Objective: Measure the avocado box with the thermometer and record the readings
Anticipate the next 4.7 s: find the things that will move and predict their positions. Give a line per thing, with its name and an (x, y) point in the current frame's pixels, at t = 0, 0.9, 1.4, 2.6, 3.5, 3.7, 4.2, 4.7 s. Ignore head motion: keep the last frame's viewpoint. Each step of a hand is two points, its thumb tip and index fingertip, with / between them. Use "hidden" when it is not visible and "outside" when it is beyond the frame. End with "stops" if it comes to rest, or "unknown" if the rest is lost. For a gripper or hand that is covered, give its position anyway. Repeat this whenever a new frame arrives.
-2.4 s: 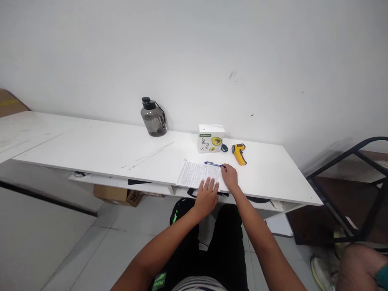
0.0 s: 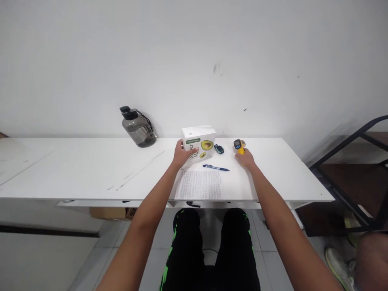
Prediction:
white avocado Super Meal box: (199, 143) (185, 215) (192, 219) (181, 206) (184, 208) (184, 208) (186, 212) (187, 213)
yellow infrared thermometer: (239, 146) (221, 236) (223, 243) (239, 214) (233, 214) (233, 214) (232, 207) (231, 205)
left hand: (197, 149)/(187, 141) (181, 226)/(161, 202) (189, 232)/(166, 203) (183, 216)/(159, 197) (184, 218)/(161, 198) (185, 218)/(162, 199) (186, 221)/(164, 199) (187, 222)/(165, 200)
right hand: (237, 155)/(240, 151) (226, 256)/(217, 231) (230, 265)/(220, 233) (229, 233)/(232, 220) (225, 231)/(228, 214) (225, 231)/(228, 212) (226, 226)/(234, 200) (226, 223)/(236, 199)

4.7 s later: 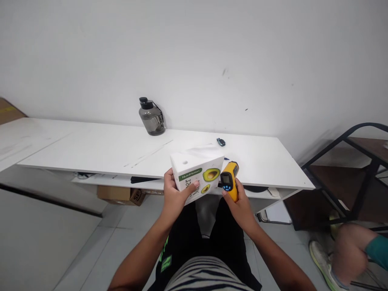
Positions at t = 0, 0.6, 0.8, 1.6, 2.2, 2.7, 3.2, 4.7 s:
white avocado Super Meal box: (198, 175) (199, 175) (198, 175) (193, 164) (190, 127) (191, 130) stops
yellow infrared thermometer: (229, 179) (231, 177) (230, 177) (232, 169) (237, 149) stops
blue pen: (226, 159) (226, 159) (226, 159) (226, 159) (226, 159) (226, 159) (235, 157) (232, 158)
left hand: (197, 182)/(178, 169) (198, 183)/(180, 170) (198, 183)/(181, 170) (193, 170)/(177, 163) (192, 134)/(179, 129) unknown
right hand: (224, 191)/(233, 177) (225, 190)/(235, 175) (225, 189)/(235, 174) (228, 180)/(240, 166) (236, 155)/(242, 150) (230, 155)/(230, 153) (225, 157)/(222, 162) (223, 162)/(225, 169)

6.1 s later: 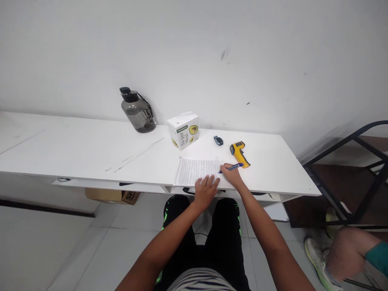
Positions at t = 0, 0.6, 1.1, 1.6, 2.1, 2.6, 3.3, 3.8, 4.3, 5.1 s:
blue pen: (232, 167) (232, 167) (232, 168) (232, 168) (232, 168) (233, 170) (213, 163) stops
right hand: (221, 165)/(225, 172) (221, 165)/(226, 172) (222, 165)/(225, 172) (222, 165)/(227, 172) (222, 165)/(225, 172) (223, 161)/(222, 161) stops

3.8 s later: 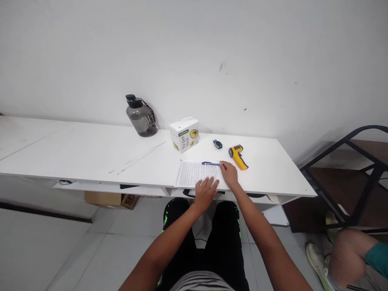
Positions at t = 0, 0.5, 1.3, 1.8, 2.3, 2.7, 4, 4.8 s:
white avocado Super Meal box: (184, 134) (184, 134) (184, 134) (184, 134) (184, 134) (184, 134) (191, 136) (191, 142)
right hand: (221, 164)/(219, 162) (222, 164)/(221, 160) (222, 165)/(221, 161) (221, 165)/(220, 161) (221, 165)/(220, 161) (221, 164)/(220, 161) (227, 161)/(224, 160) (232, 158)/(239, 153)

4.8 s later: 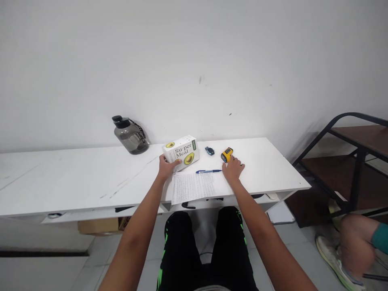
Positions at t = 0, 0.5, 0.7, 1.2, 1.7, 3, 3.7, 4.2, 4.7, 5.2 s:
white avocado Super Meal box: (182, 153) (159, 148) (164, 154) (182, 177) (184, 178) (181, 150) stops
yellow infrared thermometer: (227, 156) (231, 161) (234, 171) (210, 205) (213, 210) (233, 164) (236, 168) stops
blue pen: (209, 171) (209, 171) (209, 171) (209, 171) (209, 171) (209, 171) (208, 171) (226, 176) (221, 178) (221, 177)
left hand: (181, 160)/(168, 155) (154, 156)/(144, 155) (156, 161)/(149, 160) (178, 193)/(162, 184) (178, 197)/(161, 184) (178, 159)/(170, 152) (208, 203)/(206, 188) (204, 202)/(207, 193) (206, 202)/(211, 192) (206, 202)/(211, 193)
right hand: (225, 163)/(232, 156) (228, 165)/(234, 166) (223, 176)/(227, 175) (197, 218)/(203, 217) (197, 221)/(201, 211) (234, 171)/(237, 164) (223, 172)/(220, 168) (214, 170)/(213, 173) (209, 176)/(212, 183) (210, 176)/(213, 183)

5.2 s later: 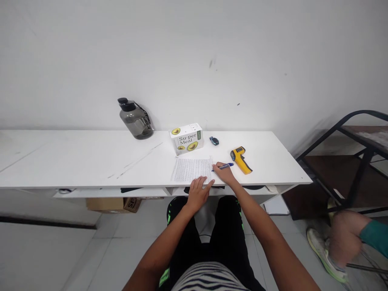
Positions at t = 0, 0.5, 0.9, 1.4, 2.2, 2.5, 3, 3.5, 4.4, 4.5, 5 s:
blue pen: (224, 167) (224, 166) (224, 166) (224, 166) (224, 166) (225, 166) (224, 167) (225, 166) (208, 165) stops
right hand: (214, 165)/(216, 171) (214, 165)/(216, 171) (214, 165)/(217, 171) (214, 165)/(218, 171) (214, 165)/(218, 171) (215, 164)/(219, 170) (214, 165)/(218, 171) (216, 160)/(214, 165) (218, 160)/(217, 161) (218, 160)/(217, 161) (217, 160)/(217, 157)

